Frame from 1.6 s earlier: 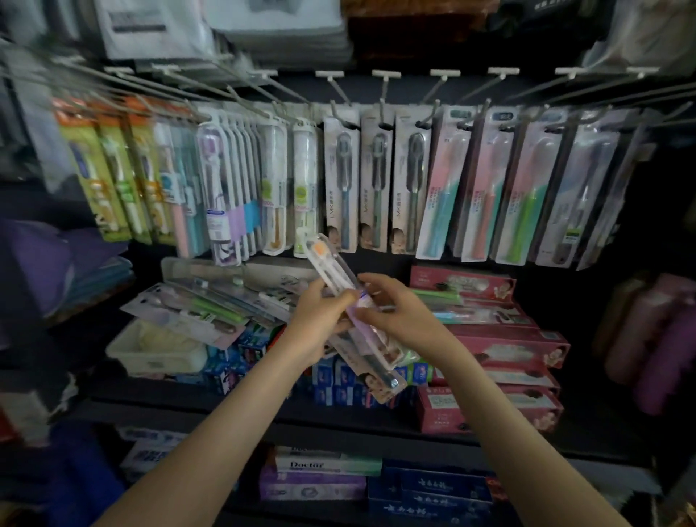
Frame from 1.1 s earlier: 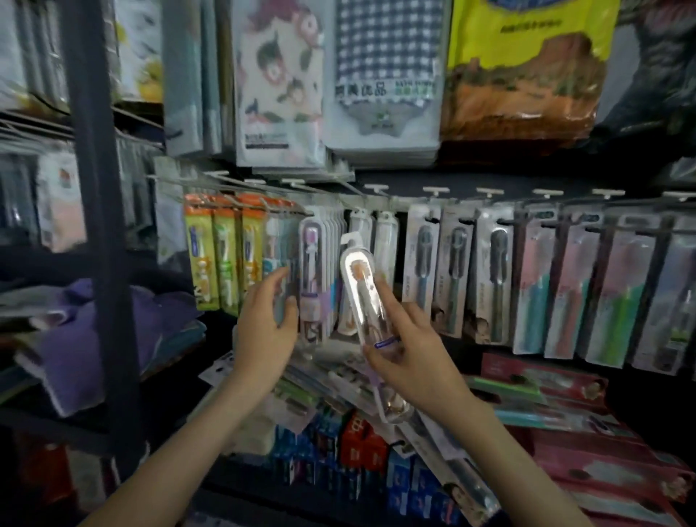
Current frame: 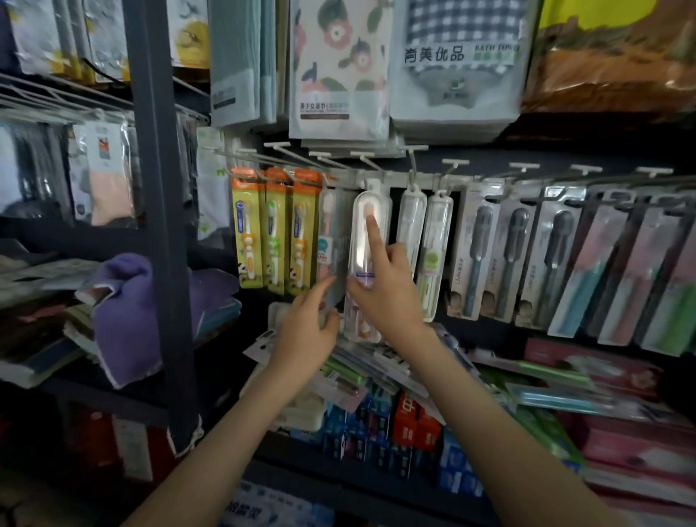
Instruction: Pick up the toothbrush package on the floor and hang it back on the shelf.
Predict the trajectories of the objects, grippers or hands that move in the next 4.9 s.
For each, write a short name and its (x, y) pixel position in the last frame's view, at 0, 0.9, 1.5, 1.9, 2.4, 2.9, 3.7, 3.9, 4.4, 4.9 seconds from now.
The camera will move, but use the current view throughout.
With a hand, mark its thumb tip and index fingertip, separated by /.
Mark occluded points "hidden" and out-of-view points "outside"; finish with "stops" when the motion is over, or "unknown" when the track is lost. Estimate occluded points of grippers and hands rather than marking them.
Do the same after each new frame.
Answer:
blue toothbrush in pink-teal package: (582, 404) (578, 403) (582, 409) (555, 437) (582, 385) (603, 295) (654, 270) (653, 283) (648, 262) (648, 262)
left hand: (334, 308)/(335, 269) (477, 416)/(474, 378) (535, 393)/(536, 383) (557, 453)/(563, 452) (578, 444)/(582, 443) (563, 340)/(549, 293) (604, 304)/(609, 249) (589, 311)/(591, 260) (536, 400)/(516, 356) (535, 409)/(499, 367)
right hand: (349, 274)/(375, 210) (534, 405)/(528, 365) (611, 412)/(590, 403) (598, 466)/(578, 446) (577, 399)/(591, 383) (634, 329)/(653, 283) (658, 282)/outside (649, 279)/(686, 266) (548, 383)/(541, 348) (535, 381)/(533, 359)

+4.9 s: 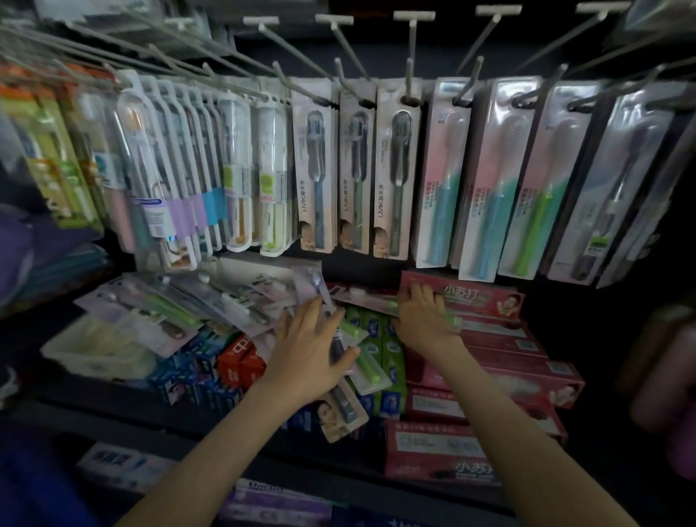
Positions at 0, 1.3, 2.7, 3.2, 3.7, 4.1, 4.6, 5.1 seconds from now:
green toothbrush in pink-teal package: (391, 308) (458, 166) (442, 173) stops
dark blue toothbrush in lavender package: (314, 291) (314, 291) (287, 330) (584, 240) (638, 197) (621, 195) (613, 198) (613, 198)
left hand: (360, 342)/(343, 301) (415, 238)/(391, 170) (293, 334)/(293, 327) (496, 227)/(501, 170) (535, 235)/(556, 166) (512, 240)/(543, 173) (429, 338)/(437, 296) (299, 391)/(299, 361)
right hand: (397, 314)/(402, 292) (454, 218)/(483, 151) (307, 394)/(313, 330) (544, 290)/(605, 225) (602, 236)/(663, 184) (578, 224)/(641, 179) (466, 339)/(480, 299) (335, 334)/(353, 300)

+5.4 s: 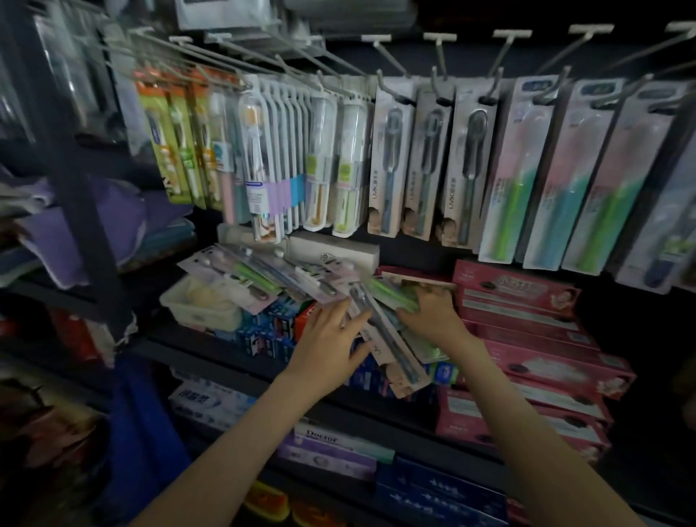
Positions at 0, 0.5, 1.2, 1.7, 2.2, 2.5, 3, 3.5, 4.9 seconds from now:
green toothbrush in pink-teal package: (386, 293) (401, 295) (355, 235) (583, 206) (625, 154) (608, 167) (682, 181) (648, 181) (610, 182)
green toothbrush in pink-teal package: hidden (422, 330) (422, 330) (422, 330) (422, 330) (422, 330) (422, 330) (422, 330) (449, 293)
left hand: (372, 339)/(368, 309) (393, 319)/(383, 296) (383, 262)/(386, 245) (475, 233)/(477, 184) (514, 209)/(520, 149) (527, 210)/(526, 151) (529, 231)/(539, 171) (520, 248)/(533, 194) (433, 307)/(418, 288)
right hand: (396, 308)/(406, 289) (439, 328)/(450, 302) (385, 294)/(413, 225) (558, 282)/(607, 203) (576, 223)/(642, 151) (546, 211)/(615, 151) (585, 249)/(687, 182) (580, 222)/(663, 168) (470, 333)/(476, 306)

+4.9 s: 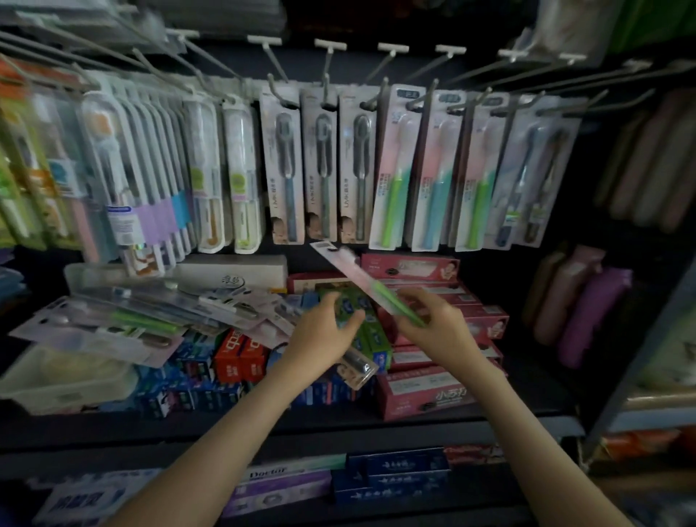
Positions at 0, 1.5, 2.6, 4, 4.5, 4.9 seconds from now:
green toothbrush in pink-teal package: (372, 287) (443, 167) stops
gray toothbrush in beige package: (339, 356) (302, 331) (352, 178) (360, 167) stops
blue toothbrush in pink-teal package: hidden hidden (298, 313) (277, 308) (298, 295) (347, 259)
left hand: (361, 304)/(341, 289) (273, 344)/(281, 322) (309, 204)/(298, 171) (270, 352)/(263, 317) (301, 309)/(292, 301) (348, 274)/(348, 275)
right hand: (396, 319)/(396, 293) (311, 364)/(316, 306) (349, 238)/(375, 169) (306, 327)/(311, 302) (334, 340)/(335, 300) (342, 304)/(365, 242)

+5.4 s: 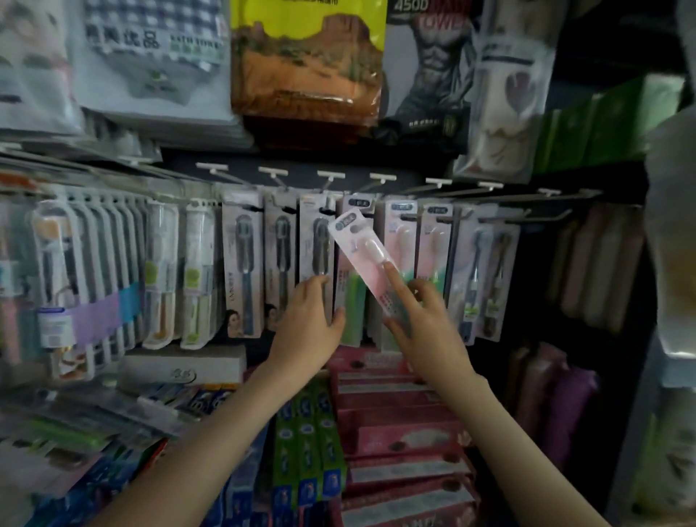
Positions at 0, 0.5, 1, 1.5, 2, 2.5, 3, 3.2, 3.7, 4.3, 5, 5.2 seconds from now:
blue toothbrush in pink-teal package: (375, 272) (367, 268) (355, 270) stops
white-headed toothbrush in lavender package: (147, 411) (147, 411) (147, 411) (134, 406) (184, 419) (426, 345) (502, 279) (486, 281) (475, 277) stops
brown toothbrush in lavender package: (38, 456) (38, 456) (38, 456) (38, 456) (38, 456) (38, 456) (38, 456) (38, 456) (38, 456) (38, 456) (100, 468) (205, 471)
left hand: (344, 301)/(327, 268) (315, 316)/(305, 287) (154, 478)/(158, 437) (68, 492)/(84, 448) (187, 418)/(200, 412) (380, 348)/(374, 314) (432, 308)/(433, 255) (433, 312)/(436, 259) (286, 413)/(286, 368) outside/(46, 470) outside/(91, 521) outside
right hand: (386, 316)/(392, 259) (355, 302)/(379, 254) (205, 429)/(220, 377) (161, 426)/(187, 386) (231, 455)/(247, 407) (415, 386)/(442, 317) (483, 308)/(512, 262) (462, 307)/(494, 264) (321, 400)/(325, 353) (45, 487)/(54, 435) (73, 460)/(88, 434) (151, 465)/(178, 442)

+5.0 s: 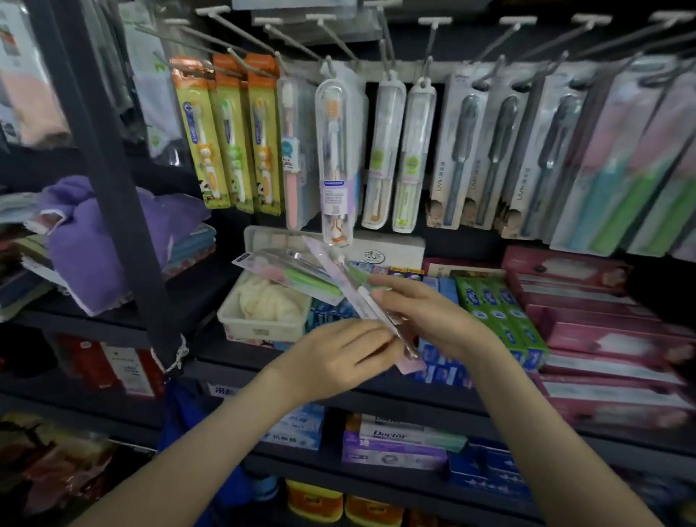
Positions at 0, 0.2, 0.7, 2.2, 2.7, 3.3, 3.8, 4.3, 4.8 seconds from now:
brown toothbrush in lavender package: (364, 306) (443, 324) (675, 304) outside stops
green toothbrush in pink-teal package: (392, 291) (392, 291) (392, 291) (392, 291) (394, 292) (488, 316) (552, 290) (670, 258) outside
left hand: (385, 337)/(395, 334) (473, 370)/(477, 373) (607, 301)/(611, 268) (627, 293)/(636, 252) (388, 348)/(390, 309) (451, 335)/(461, 282) (514, 349)/(492, 307) (665, 315)/(665, 242) (624, 200)/(631, 130)
right hand: (369, 294)/(361, 281) (420, 309)/(418, 299) (652, 306)/(668, 274) (656, 273)/outside (411, 323)/(424, 285) (536, 347)/(524, 299) (535, 312)/(536, 293) (638, 240)/outside outside

